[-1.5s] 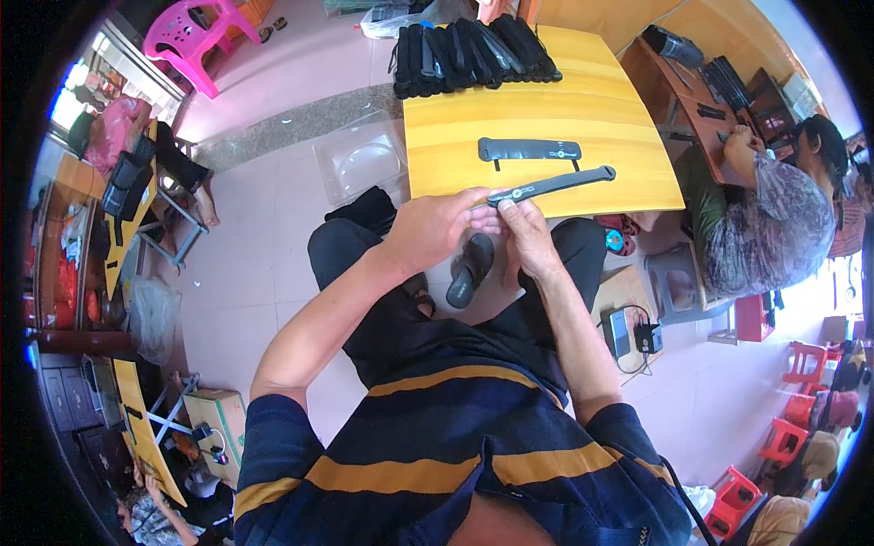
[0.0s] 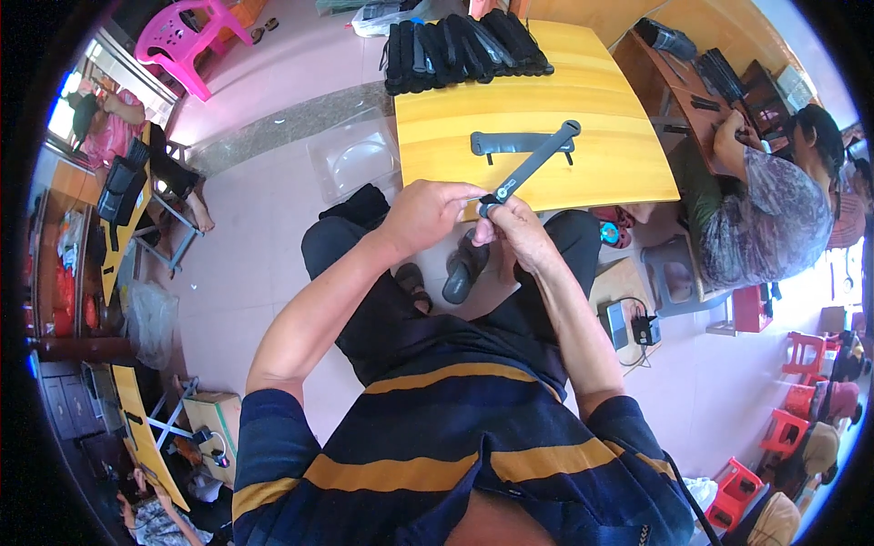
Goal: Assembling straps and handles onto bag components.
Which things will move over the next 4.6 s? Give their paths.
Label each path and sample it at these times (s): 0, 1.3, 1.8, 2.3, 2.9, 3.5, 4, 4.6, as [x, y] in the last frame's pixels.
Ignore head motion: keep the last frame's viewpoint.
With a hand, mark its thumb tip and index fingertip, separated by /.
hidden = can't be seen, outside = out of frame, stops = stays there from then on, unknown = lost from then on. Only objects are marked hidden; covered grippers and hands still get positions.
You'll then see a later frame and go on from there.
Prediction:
gray strap with white logo: [533, 164] [500, 262] [644, 201] [614, 235] [619, 239] [612, 236] [565, 236] [533, 286]
thin black strap: hidden [387, 207] [330, 119] [628, 66] [605, 93] [593, 98] stops
yellow-handled pick tool: hidden hidden [295, 123] [448, 85] [558, 81] hidden hidden hidden
left hand: [459, 202]/[479, 192] [319, 177]/[302, 194] [308, 126]/[287, 149] [610, 73]/[597, 67] [568, 94]/[557, 100] [556, 102]/[533, 101] [503, 302]/[512, 270] [469, 325]/[475, 312]
right hand: [487, 207]/[475, 212] [556, 296]/[563, 309] [639, 258]/[619, 271] [592, 275]/[571, 276] [590, 277]/[572, 277] [583, 275]/[563, 276] [527, 281]/[508, 287] [480, 310]/[464, 324]

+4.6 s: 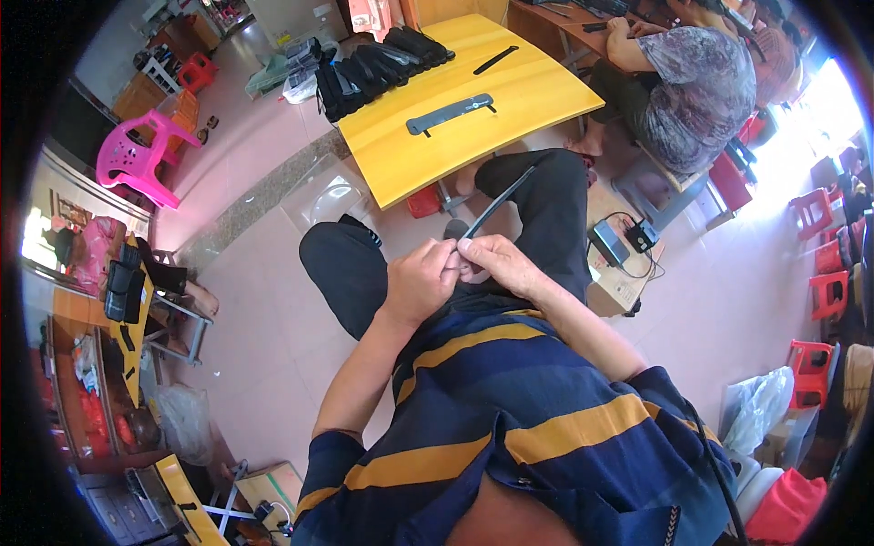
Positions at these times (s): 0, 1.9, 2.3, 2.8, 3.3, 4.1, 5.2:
gray strap with white logo: [497, 203] [452, 157] [456, 158] [457, 159] [458, 159] [454, 159] [449, 161]
left hand: [456, 258]/[456, 244] [400, 189]/[403, 179] [408, 183]/[411, 177] [409, 184]/[412, 176] [406, 185]/[411, 177] [399, 173]/[407, 176] [391, 176]/[397, 178]
right hand: [462, 244]/[455, 268] [437, 169]/[438, 164] stops

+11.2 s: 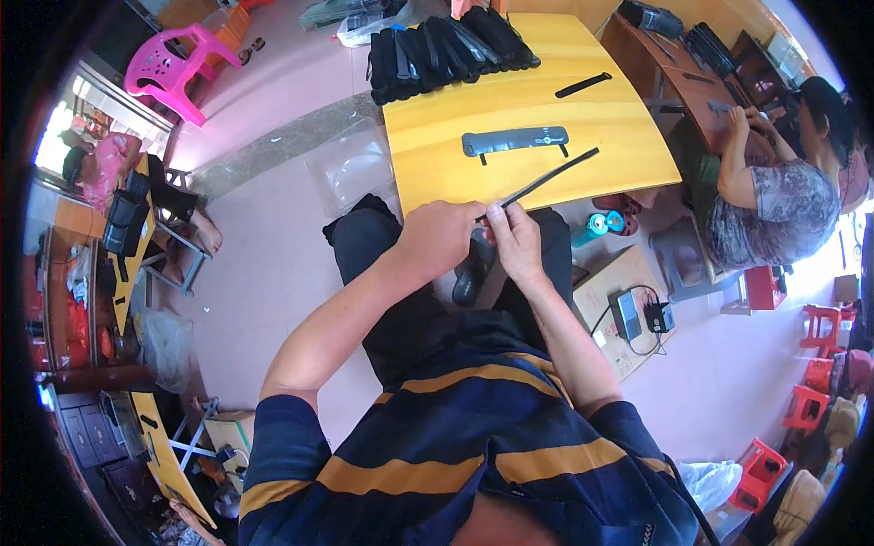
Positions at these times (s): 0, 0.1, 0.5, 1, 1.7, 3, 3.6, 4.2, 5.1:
gray strap with white logo: [541, 180] [536, 179] [527, 176] [540, 178] [540, 176] [509, 191] [509, 194] [514, 192] [507, 151]
left hand: [471, 224]/[481, 214] [468, 225]/[481, 216] [465, 221]/[480, 213] [475, 218]/[489, 207] [464, 217]/[482, 203] [428, 199]/[449, 202] [427, 203]/[445, 208] [437, 207]/[438, 204] [440, 191]/[446, 189]
right hand: [492, 207]/[487, 216] [490, 209]/[485, 217] [491, 212]/[479, 220] [500, 200]/[485, 209] [496, 196]/[485, 207] [466, 206]/[469, 200] [468, 212]/[468, 207] [468, 208]/[470, 203] [484, 205]/[497, 196]

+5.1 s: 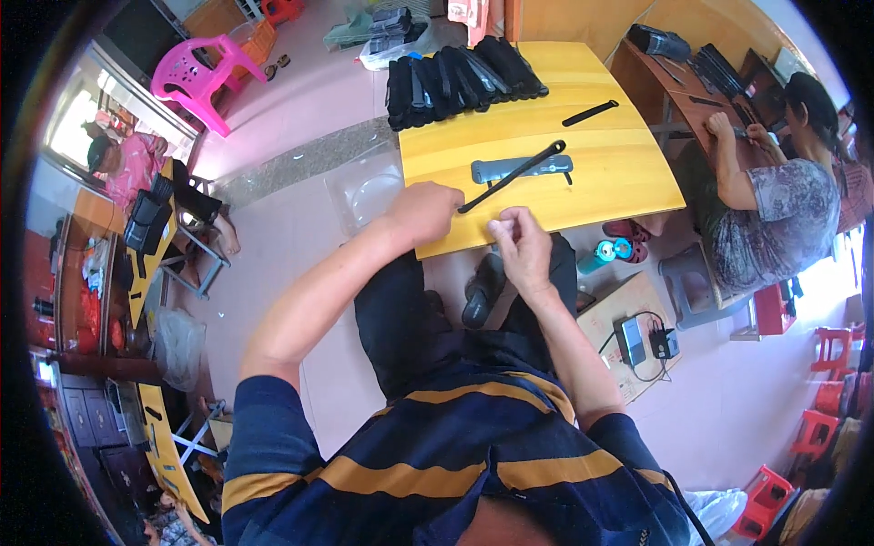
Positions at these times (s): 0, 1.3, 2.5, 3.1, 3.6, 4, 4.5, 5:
gray strap with white logo: [512, 176] [533, 184] [524, 189] [532, 200] [527, 200] [525, 198] [498, 193] [475, 193]
left hand: [448, 214]/[455, 212] [470, 232]/[474, 230] [467, 239]/[471, 237] [467, 239]/[471, 240] [472, 238]/[472, 228] [473, 243]/[465, 242] [468, 255]/[457, 254] [467, 255]/[452, 255]
right hand: [489, 228]/[502, 220] [485, 219]/[479, 230] [479, 232]/[473, 227] [482, 232]/[475, 228] [484, 227]/[477, 222] [479, 243]/[471, 237] [474, 253]/[459, 245] [473, 251]/[460, 248]

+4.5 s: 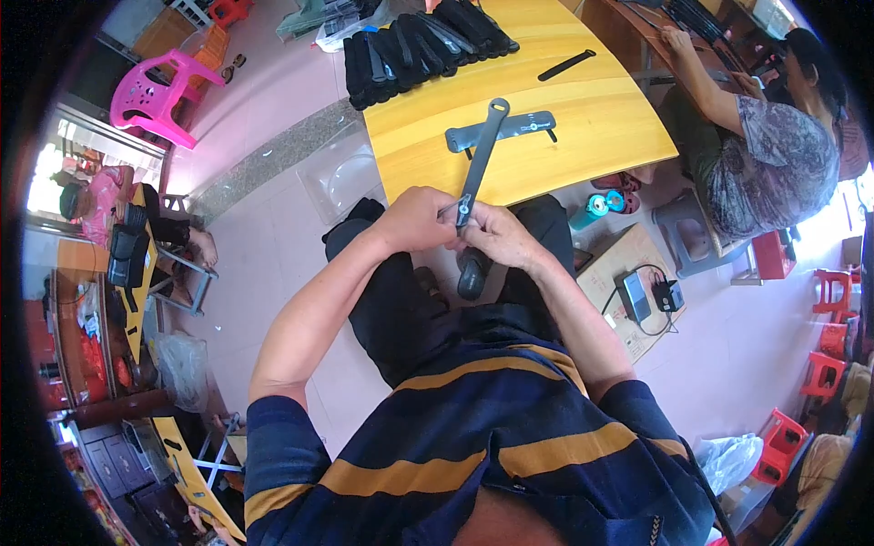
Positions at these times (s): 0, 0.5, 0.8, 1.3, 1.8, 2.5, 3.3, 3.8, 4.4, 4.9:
gray strap with white logo: [479, 161] [454, 164] [445, 168] [450, 216] [552, 284] [522, 267] [531, 265] [530, 193] [493, 194] [479, 186]
thin black strap: hidden hidden hidden hidden [314, 66] [610, 65] [598, 88] stops
yellow-handled pick tool: hidden hidden hidden hidden [258, 129] [571, 74] [516, 116] hidden hidden hidden
left hand: [455, 231]/[444, 231] [454, 231]/[438, 233] [463, 249]/[449, 238] [453, 286]/[422, 270] [278, 73]/[260, 96] [608, 56]/[599, 68] [544, 124]/[526, 137] [510, 262]/[499, 241] [445, 222]/[444, 217] [428, 213]/[427, 206]
right hand: [461, 227]/[444, 221] [460, 226]/[446, 224] [463, 231]/[461, 248] [493, 298]/[511, 310] [579, 327]/[587, 341] [546, 309]/[546, 324] [578, 316]/[582, 322] [511, 237]/[503, 249] [478, 222]/[478, 224] [466, 198]/[465, 191]

